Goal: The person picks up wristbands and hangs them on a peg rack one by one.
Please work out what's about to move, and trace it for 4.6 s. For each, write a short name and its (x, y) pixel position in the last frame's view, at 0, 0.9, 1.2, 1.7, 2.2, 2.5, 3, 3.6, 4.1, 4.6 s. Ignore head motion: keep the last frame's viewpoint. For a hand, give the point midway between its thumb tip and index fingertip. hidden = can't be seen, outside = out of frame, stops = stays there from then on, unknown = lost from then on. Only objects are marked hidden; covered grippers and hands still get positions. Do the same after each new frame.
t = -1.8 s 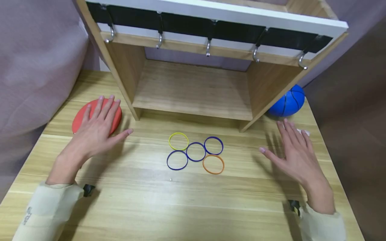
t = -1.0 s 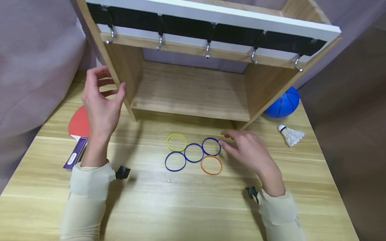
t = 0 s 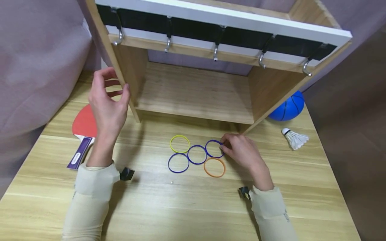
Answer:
blue wristband: (215, 149) (206, 145) (160, 123) (123, 59) stops
right hand: (227, 145) (216, 137) (180, 113) (154, 61) (153, 59) (152, 60) (148, 59) (189, 98) (225, 158) (226, 162)

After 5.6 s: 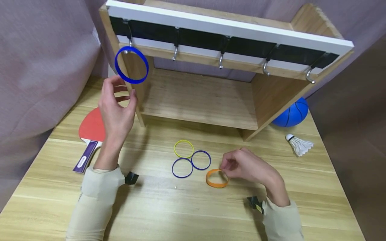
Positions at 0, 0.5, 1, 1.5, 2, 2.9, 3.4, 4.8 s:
orange wristband: (217, 178) (197, 169) (172, 85) (174, 68) stops
right hand: (229, 171) (212, 159) (198, 80) (201, 66) (200, 69) (222, 131) (219, 147) (217, 152)

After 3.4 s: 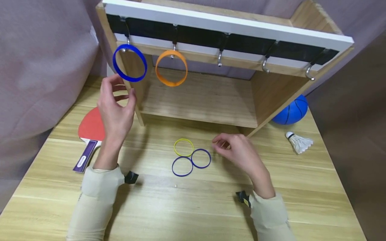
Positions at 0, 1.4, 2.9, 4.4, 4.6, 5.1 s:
blue wristband: (201, 158) (202, 158) (214, 74) stops
right hand: (219, 146) (216, 151) (243, 72) (207, 139) (201, 146) (200, 146)

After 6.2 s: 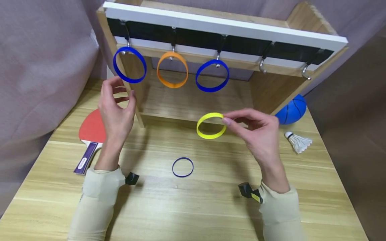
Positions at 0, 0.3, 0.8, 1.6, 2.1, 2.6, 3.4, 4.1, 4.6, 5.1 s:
yellow wristband: (211, 126) (252, 87) (257, 80) (254, 82) stops
blue wristband: (183, 167) (183, 167) (183, 167) (183, 167) (183, 167) (183, 167) (185, 166) (223, 138) (319, 80) (299, 85)
right hand: (234, 118) (280, 87) (285, 81) (281, 83) (264, 106) (199, 155) (197, 158) (245, 128) (347, 80) (326, 84)

